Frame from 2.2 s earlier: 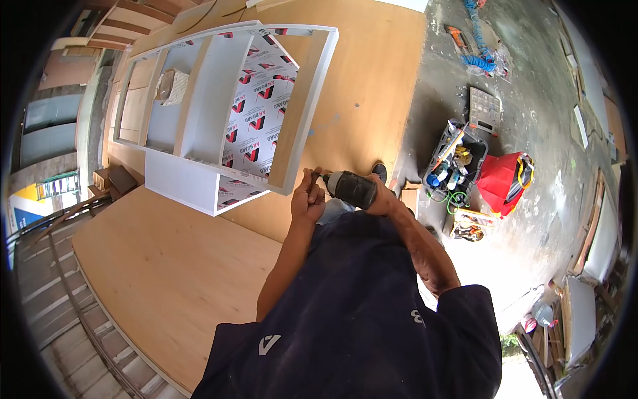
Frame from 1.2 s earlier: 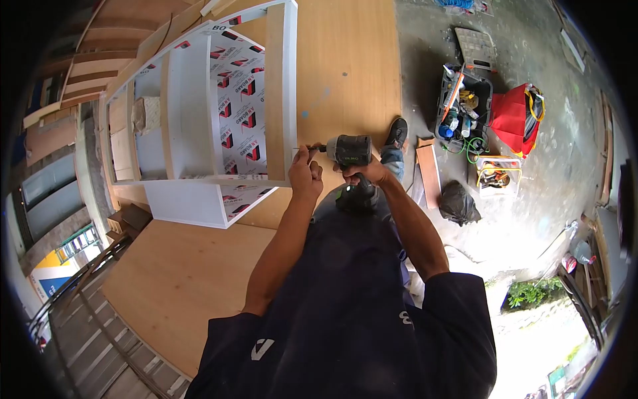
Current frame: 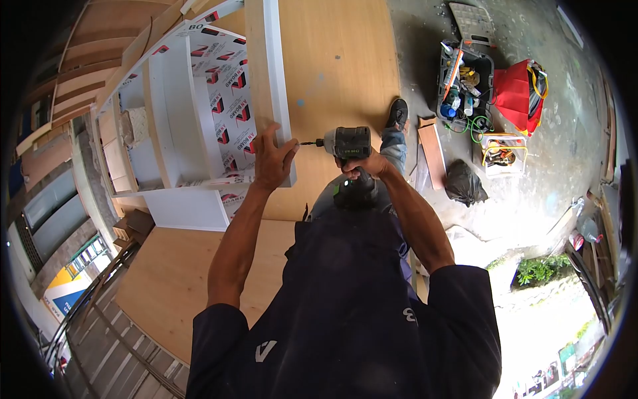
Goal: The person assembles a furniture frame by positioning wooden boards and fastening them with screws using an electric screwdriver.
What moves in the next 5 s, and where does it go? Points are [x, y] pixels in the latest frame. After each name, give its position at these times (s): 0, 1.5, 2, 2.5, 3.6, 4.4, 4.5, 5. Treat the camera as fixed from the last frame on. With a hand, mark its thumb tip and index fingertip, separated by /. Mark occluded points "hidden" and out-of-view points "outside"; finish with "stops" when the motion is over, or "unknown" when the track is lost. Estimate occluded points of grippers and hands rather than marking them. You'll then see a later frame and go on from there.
black cordless electric screwdriver: [350, 146] [346, 145] [342, 145] [338, 143] [333, 142] [361, 118] [369, 102] [349, 51]
left hand: [296, 148]/[294, 142] [267, 130]/[278, 135] [268, 129]/[282, 134] [267, 127]/[280, 133] [267, 126]/[280, 132] [230, 153]/[228, 143] [226, 153]/[220, 142] [278, 53]/[279, 50]
right hand: [346, 169]/[343, 164] [344, 174]/[338, 166] [342, 171]/[339, 166] [338, 169]/[335, 165] [332, 166]/[324, 159] [368, 134]/[359, 125] [375, 120]/[364, 106] [350, 73]/[337, 53]

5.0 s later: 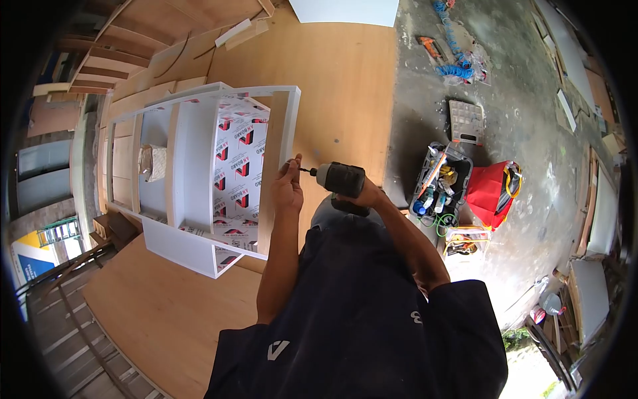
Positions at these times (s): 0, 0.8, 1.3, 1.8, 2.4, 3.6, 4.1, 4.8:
black cordless electric screwdriver: [342, 180] [339, 161] [343, 154] [340, 149] [340, 150] [339, 149] [337, 148] [332, 148]
small dark screw: [297, 168] [300, 150] [300, 143] [297, 140] [297, 141] [298, 141] [296, 140] [292, 141]
left hand: [290, 163]/[292, 160] [292, 147]/[298, 144] [300, 142]/[303, 140] [298, 141]/[301, 139] [298, 147]/[301, 137] [296, 145]/[298, 142] [280, 131]/[281, 138] [283, 132]/[283, 137]
right hand: [339, 198]/[333, 180] [335, 179]/[330, 165] [336, 171]/[331, 160] [336, 170]/[329, 159] [336, 170]/[328, 158] [335, 169]/[331, 162] [333, 168]/[329, 160] [330, 168]/[326, 160]

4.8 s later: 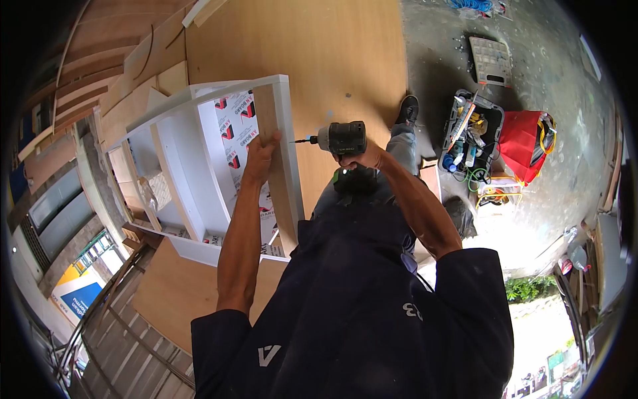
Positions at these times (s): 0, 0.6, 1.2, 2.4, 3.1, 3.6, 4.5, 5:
black cordless electric screwdriver: [344, 140] [339, 139] [337, 138] [385, 112] [468, 82] outside outside outside
white frame with wooden crossbars: [176, 178] [176, 178] [176, 178] [180, 188] [182, 190] [186, 194] [171, 193] [171, 193]
left hand: [279, 133]/[282, 133] [280, 132]/[279, 135] [280, 131]/[281, 136] [297, 164]/[277, 152] [300, 204]/[276, 187] [308, 215]/[289, 197] [147, 189]/[149, 186] [163, 184]/[163, 186]
right hand: [345, 166]/[338, 158] [339, 164]/[333, 157] [336, 163]/[330, 155] [391, 127]/[387, 111] [455, 98]/[458, 92] [379, 6]/outside outside outside

